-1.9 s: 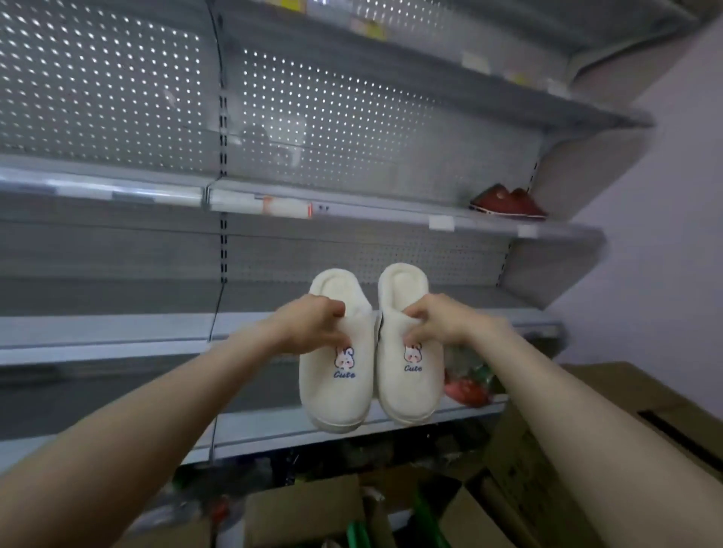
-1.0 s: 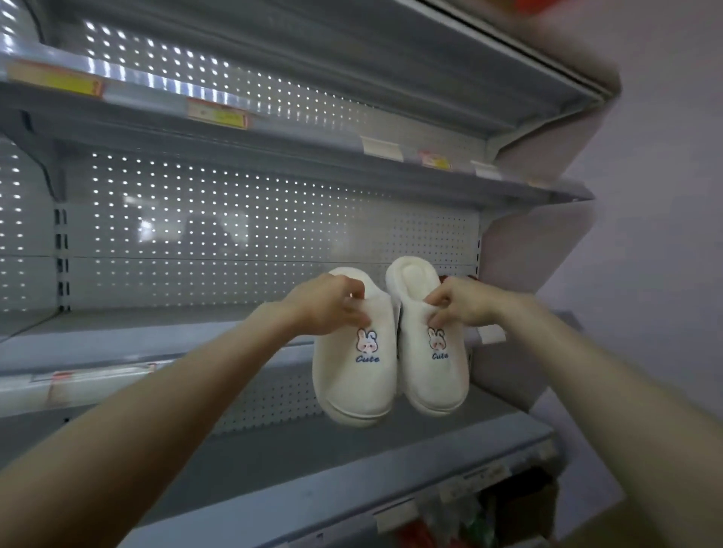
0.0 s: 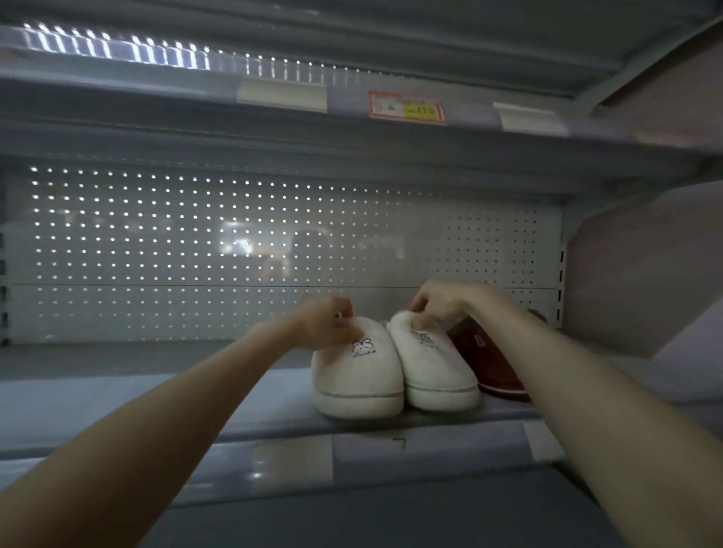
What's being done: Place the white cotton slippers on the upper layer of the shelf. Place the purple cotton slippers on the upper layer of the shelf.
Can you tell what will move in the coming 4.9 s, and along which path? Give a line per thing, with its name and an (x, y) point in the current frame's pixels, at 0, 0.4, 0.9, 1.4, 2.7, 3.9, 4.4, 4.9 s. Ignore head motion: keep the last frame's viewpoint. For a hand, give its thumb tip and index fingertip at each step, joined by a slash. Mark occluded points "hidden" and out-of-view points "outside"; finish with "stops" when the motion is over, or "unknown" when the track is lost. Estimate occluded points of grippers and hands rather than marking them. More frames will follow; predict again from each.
white bunny slipper: (358, 371) (374, 368) (379, 364) (371, 359) stops
white bunny slipper: (434, 364) (443, 362) (447, 358) stops
left hand: (360, 331)/(347, 321) (379, 330)/(367, 322) (381, 324)/(374, 312) (332, 291)/(331, 259) unknown
right hand: (411, 324)/(404, 317) (427, 328)/(420, 317) (425, 317)/(422, 311) (396, 294)/(391, 278) unknown

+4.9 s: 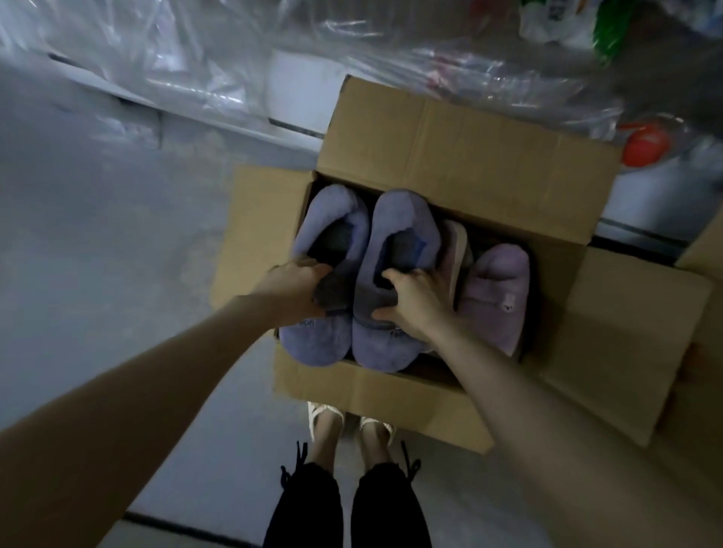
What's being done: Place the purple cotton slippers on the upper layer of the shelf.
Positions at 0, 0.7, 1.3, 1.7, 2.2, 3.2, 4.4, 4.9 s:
purple buckled slipper: (325, 277) (351, 322) hidden hidden hidden hidden hidden hidden
purple buckled slipper: (395, 282) (520, 339) hidden hidden hidden hidden hidden hidden
left hand: (334, 305)/(331, 277) (337, 367)/(339, 338) unknown
right hand: (370, 307)/(379, 275) (487, 362)/(479, 334) unknown

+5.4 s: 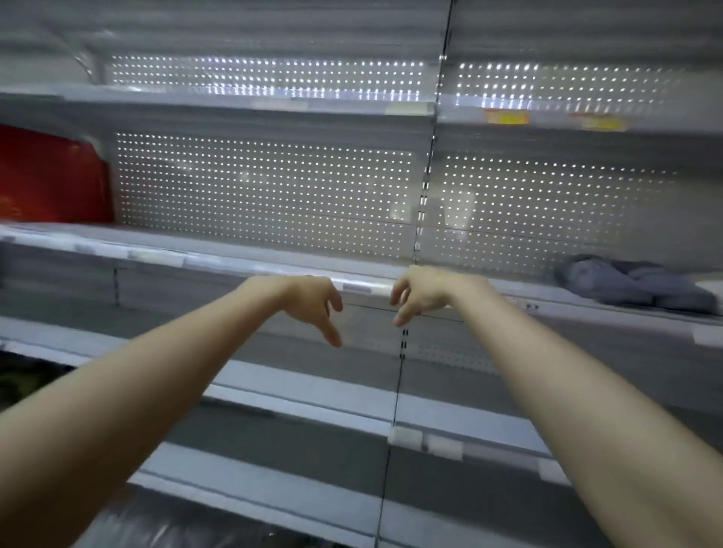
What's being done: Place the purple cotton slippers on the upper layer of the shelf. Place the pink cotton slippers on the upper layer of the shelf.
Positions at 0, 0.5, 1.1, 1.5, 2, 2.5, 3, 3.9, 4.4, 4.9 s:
pink ribbed slipper: hidden outside outside outside outside outside outside (296, 374) (370, 272) (459, 262)
pink ribbed slipper: hidden outside outside outside outside outside outside (373, 384) (458, 278) (526, 269)
left hand: (343, 344)/(341, 307) (249, 444)/(254, 414) outside outside outside outside outside (314, 365)/(303, 351) (395, 258)/(379, 243) (474, 243)/(470, 234)
right hand: (394, 326)/(390, 308) (284, 435)/(285, 420) outside outside outside outside outside (375, 376)/(387, 362) (465, 262)/(473, 259) (534, 245)/(526, 241)

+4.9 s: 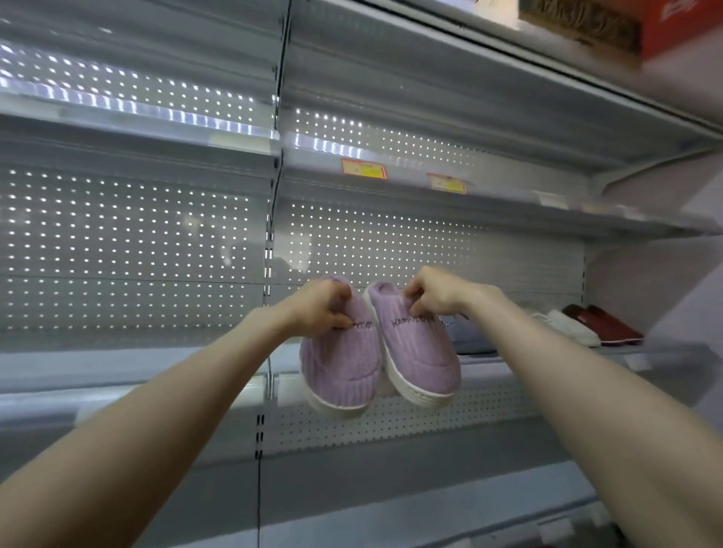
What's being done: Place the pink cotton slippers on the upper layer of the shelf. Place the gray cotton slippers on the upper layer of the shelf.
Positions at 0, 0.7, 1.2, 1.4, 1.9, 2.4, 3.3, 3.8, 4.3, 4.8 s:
pink ribbed slipper: (341, 350) (372, 332) (372, 333) (363, 333) stops
pink ribbed slipper: (416, 345) (418, 330) stops
left hand: (352, 317)/(345, 306) (368, 313)/(365, 308) (369, 311)/(364, 302) (375, 304)/(367, 288) (359, 301)/(347, 273) (146, 420)/(165, 369) outside outside outside outside
right hand: (416, 311)/(410, 309) (407, 306)/(400, 303) (400, 301)/(391, 299) (401, 300)/(395, 290) (384, 297)/(376, 282) (219, 396)/(223, 372) outside outside outside outside

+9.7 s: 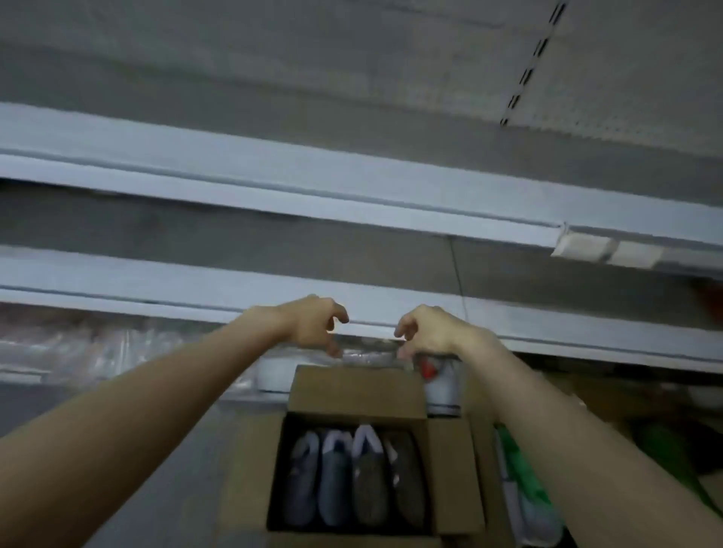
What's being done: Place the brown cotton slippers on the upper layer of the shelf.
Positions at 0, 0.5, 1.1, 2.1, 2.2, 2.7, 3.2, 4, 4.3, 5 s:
gray fleece-lined slipper: (302, 479) (302, 479) (302, 479) (305, 476) (306, 477) (310, 456) (346, 401) hidden hidden outside
gray fleece-lined slipper: (334, 479) (334, 479) (334, 479) (345, 477) (350, 477) (373, 452) (527, 387) hidden hidden outside
left hand: (344, 351)/(346, 317) (340, 450)/(337, 437) (318, 483)/(315, 449) (311, 467)/(310, 457) (313, 467)/(312, 457) (324, 452)/(326, 434) (396, 357)/(375, 324) unknown
right hand: (396, 355)/(396, 335) (374, 442)/(376, 427) (340, 469)/(341, 454) (334, 465)/(335, 448) (337, 465)/(339, 448) (364, 445)/(363, 421) (519, 339)/(497, 294) unknown

